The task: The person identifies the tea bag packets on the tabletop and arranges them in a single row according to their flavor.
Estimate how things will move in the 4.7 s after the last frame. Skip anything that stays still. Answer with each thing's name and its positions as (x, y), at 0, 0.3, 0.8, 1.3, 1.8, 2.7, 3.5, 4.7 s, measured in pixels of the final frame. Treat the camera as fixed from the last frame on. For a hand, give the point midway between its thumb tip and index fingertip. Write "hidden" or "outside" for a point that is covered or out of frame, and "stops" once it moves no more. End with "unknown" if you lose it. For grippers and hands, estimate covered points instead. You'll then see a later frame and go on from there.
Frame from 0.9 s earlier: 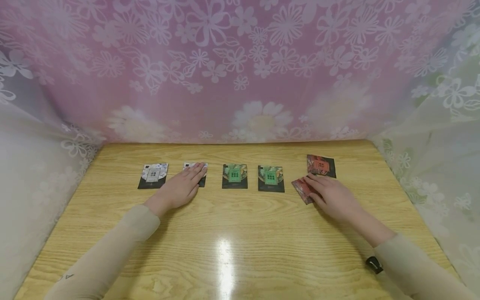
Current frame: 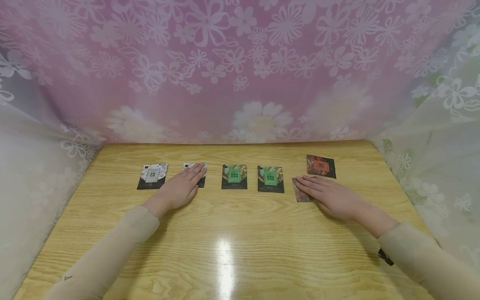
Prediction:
red and black tea bag packet: (321, 166) (321, 166) (321, 166) (321, 166) (321, 166) (321, 166) (327, 162) (344, 176)
right hand: (307, 191) (306, 188) (307, 180) (313, 178) (308, 185) (310, 175) (324, 162) (345, 172)

